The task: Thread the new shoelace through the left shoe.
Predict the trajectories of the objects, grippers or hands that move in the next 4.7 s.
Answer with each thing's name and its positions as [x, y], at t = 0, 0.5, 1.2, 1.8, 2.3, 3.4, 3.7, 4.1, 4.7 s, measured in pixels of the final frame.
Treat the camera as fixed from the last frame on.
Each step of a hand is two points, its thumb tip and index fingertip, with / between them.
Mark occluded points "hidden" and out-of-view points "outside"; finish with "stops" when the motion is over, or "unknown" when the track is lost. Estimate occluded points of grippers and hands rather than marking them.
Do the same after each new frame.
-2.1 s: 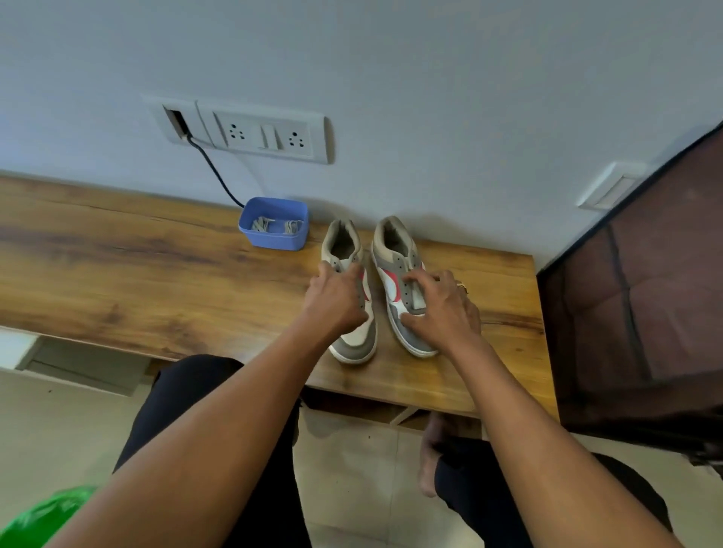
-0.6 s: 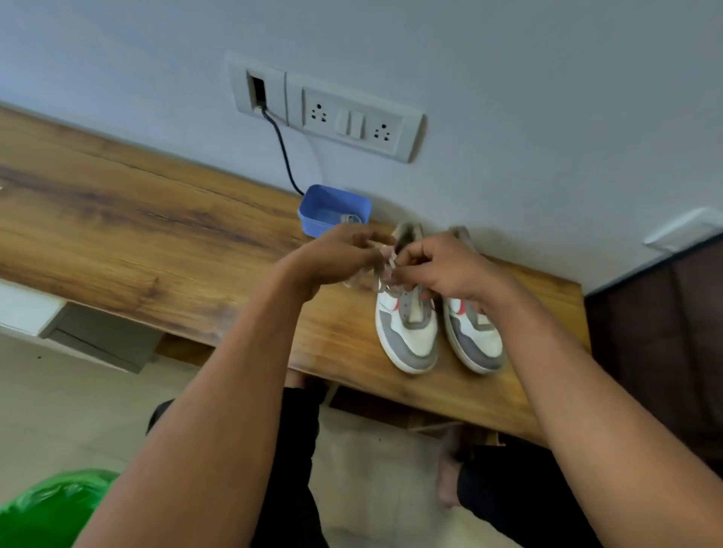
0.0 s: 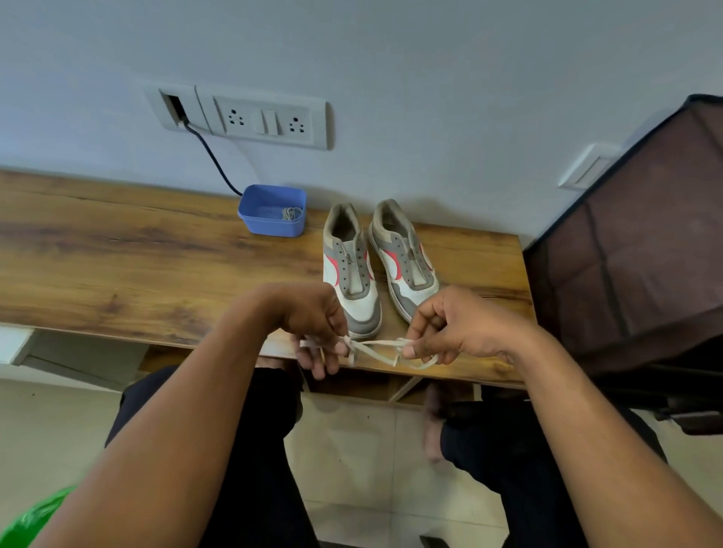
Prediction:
white flat shoelace: [378, 350] [382, 338] [358, 332] [361, 365] [354, 323] [361, 322] [366, 302] [393, 317] [392, 325]
left hand: [336, 353]/[336, 355] [368, 335]/[374, 326] [343, 323]/[349, 317] [358, 288]/[359, 282] [366, 269]/[370, 266] [382, 260]/[377, 263] [378, 238]/[376, 244] [351, 271]/[350, 275] [351, 282]/[358, 283]
right hand: [404, 357]/[412, 346] [391, 328]/[388, 317] [379, 334]/[378, 323] [379, 373]/[390, 371] [363, 320]/[355, 313] [383, 232]/[377, 237] [386, 219]/[377, 228] [394, 260]/[392, 259] [377, 281]/[379, 279]

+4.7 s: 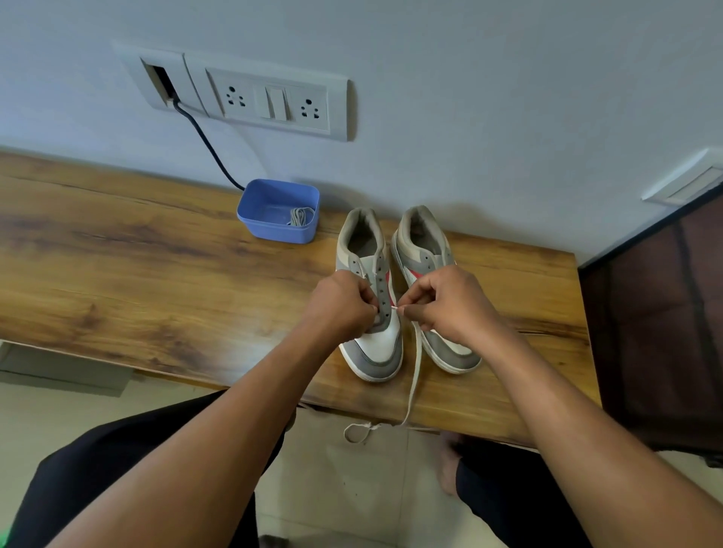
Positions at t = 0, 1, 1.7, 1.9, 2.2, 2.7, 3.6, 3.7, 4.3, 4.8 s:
white flat shoelace: [416, 373] [397, 383] [403, 375] [401, 374] [401, 375] [402, 373] [402, 371] [401, 373] [403, 377] [395, 378]
left hand: [366, 310]/[376, 313] [374, 317]/[376, 310] [383, 312]/[380, 298] [382, 313]/[379, 292] [380, 313]/[379, 293] [383, 308]/[380, 297] [383, 312]/[382, 310] [384, 313]/[383, 312] [368, 308]/[375, 312] [377, 325]/[366, 328]
right hand: [399, 312]/[402, 311] [375, 304]/[398, 325] [396, 301]/[396, 297] [392, 296]/[396, 282] [392, 298]/[397, 281] [393, 304]/[404, 287] [395, 317]/[400, 299] [398, 315]/[401, 300] [381, 302]/[397, 303] [376, 300]/[397, 304]

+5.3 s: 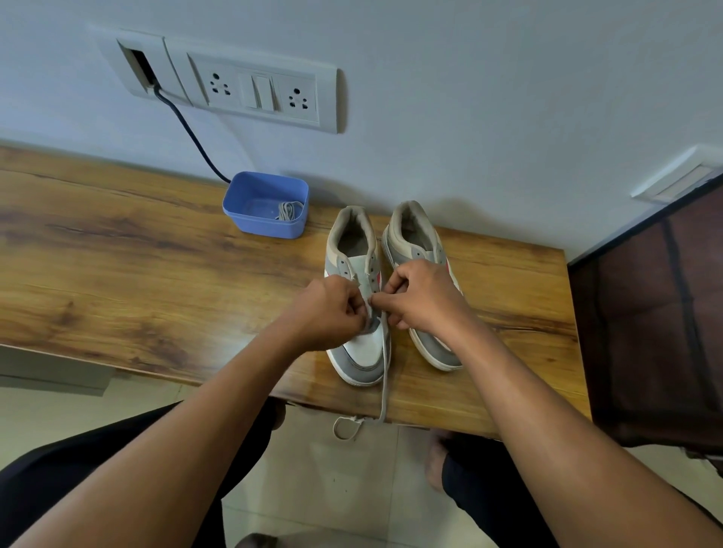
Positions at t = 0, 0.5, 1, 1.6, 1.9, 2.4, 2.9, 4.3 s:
left hand: [362, 321]/[361, 322] [322, 327]/[325, 331] [334, 306]/[334, 297] [338, 318]/[363, 311] [331, 318]/[349, 315] [331, 327]/[348, 312] [329, 326]/[347, 309] [329, 329]/[342, 310]
right hand: [372, 300]/[388, 300] [368, 304]/[386, 303] [341, 310]/[345, 299] [374, 331]/[371, 331] [359, 320]/[364, 318] [355, 316]/[358, 316] [353, 313]/[354, 318] [352, 316]/[346, 320]

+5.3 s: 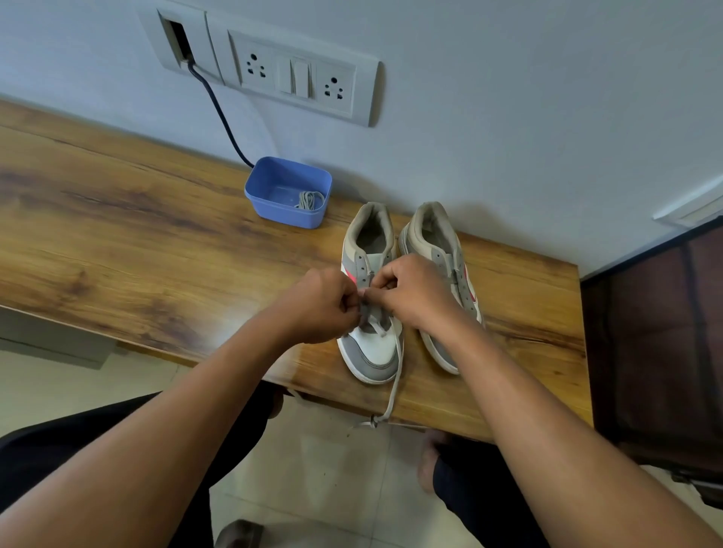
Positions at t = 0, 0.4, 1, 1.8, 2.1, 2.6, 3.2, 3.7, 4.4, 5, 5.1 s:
white flat shoelace: [399, 371] [398, 369] [396, 364] [391, 367] [355, 335] [349, 334] [345, 357] [337, 375] [343, 351] [348, 346] [349, 346]
white and grey sneaker: [371, 295] [370, 295] [369, 297] [366, 302] [365, 302] [365, 302] [363, 305] stops
left hand: [355, 314]/[346, 323] [327, 337]/[322, 343] [346, 326]/[339, 336] [359, 332]/[334, 346] [351, 368]/[326, 379] [356, 357]/[328, 369] [346, 341]/[334, 358] [343, 361]/[330, 377] [351, 356]/[329, 367] stops
right hand: [359, 293]/[371, 297] [360, 294]/[366, 297] [359, 293]/[370, 295] [357, 296]/[365, 299] [357, 298]/[366, 300] [356, 299]/[365, 299] [354, 300]/[363, 303] [354, 300]/[362, 302] [361, 312]/[380, 311] [399, 420]/[396, 401] [403, 430]/[392, 426]

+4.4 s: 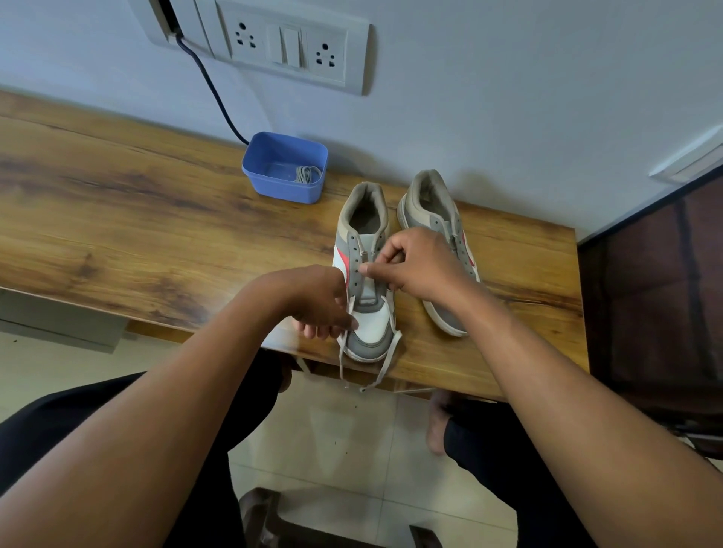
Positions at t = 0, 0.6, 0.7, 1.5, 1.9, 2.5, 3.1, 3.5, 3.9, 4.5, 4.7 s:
white flat shoelace: [348, 319] [353, 313] [353, 313] [345, 328] [343, 336] [342, 339] [347, 321] [358, 327] [384, 312] [389, 290] [379, 285]
left hand: [356, 322]/[335, 333] [357, 323]/[335, 336] [357, 323]/[336, 335] [343, 322]/[335, 333] [341, 314]/[333, 327] [345, 325]/[334, 334] [334, 299]/[330, 303] [331, 276]/[326, 279] [348, 257]/[342, 264] [376, 295]/[372, 290] [360, 290]/[350, 293]
right hand: [363, 279]/[382, 278] [404, 379]/[401, 361] [409, 389]/[398, 386] [359, 264]/[368, 275] [355, 266]/[364, 277] [355, 268]/[363, 277] [377, 299]/[383, 301] [350, 303]/[369, 317] [385, 288]/[383, 287] [407, 288]/[403, 282] [408, 282]/[405, 277]

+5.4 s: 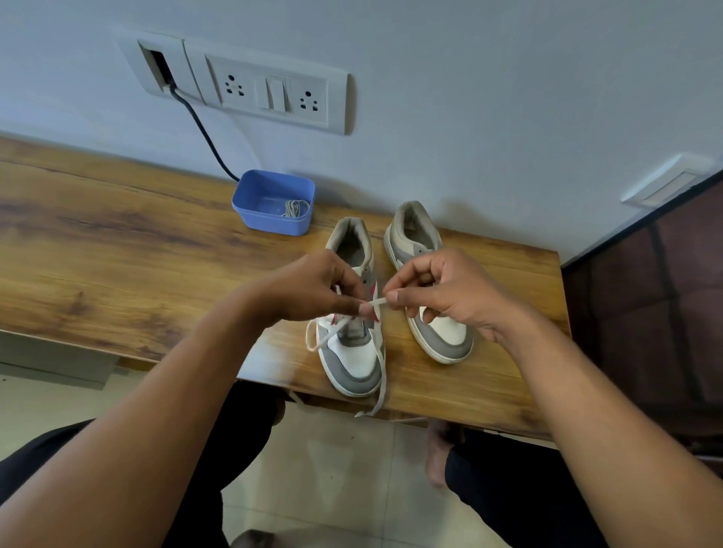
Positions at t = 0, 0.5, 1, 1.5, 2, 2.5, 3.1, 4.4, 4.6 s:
white flat shoelace: [348, 321] [349, 334] [360, 343] [363, 355] [360, 362] [359, 367] [356, 366] [347, 366] [342, 356]
left hand: [366, 313]/[363, 316] [387, 316]/[382, 322] [349, 310]/[360, 309] [355, 321]/[357, 315] [358, 321]/[359, 315] [356, 320]/[357, 315] [356, 317]/[357, 311] [346, 314]/[348, 317] [341, 315]/[342, 318]
right hand: [396, 300]/[396, 295] [380, 279]/[395, 262] [393, 292]/[403, 280] [380, 316]/[379, 312] [377, 320]/[377, 317] [367, 317]/[377, 323] [360, 319]/[366, 316] [367, 305]/[376, 302] [366, 304]/[375, 303]

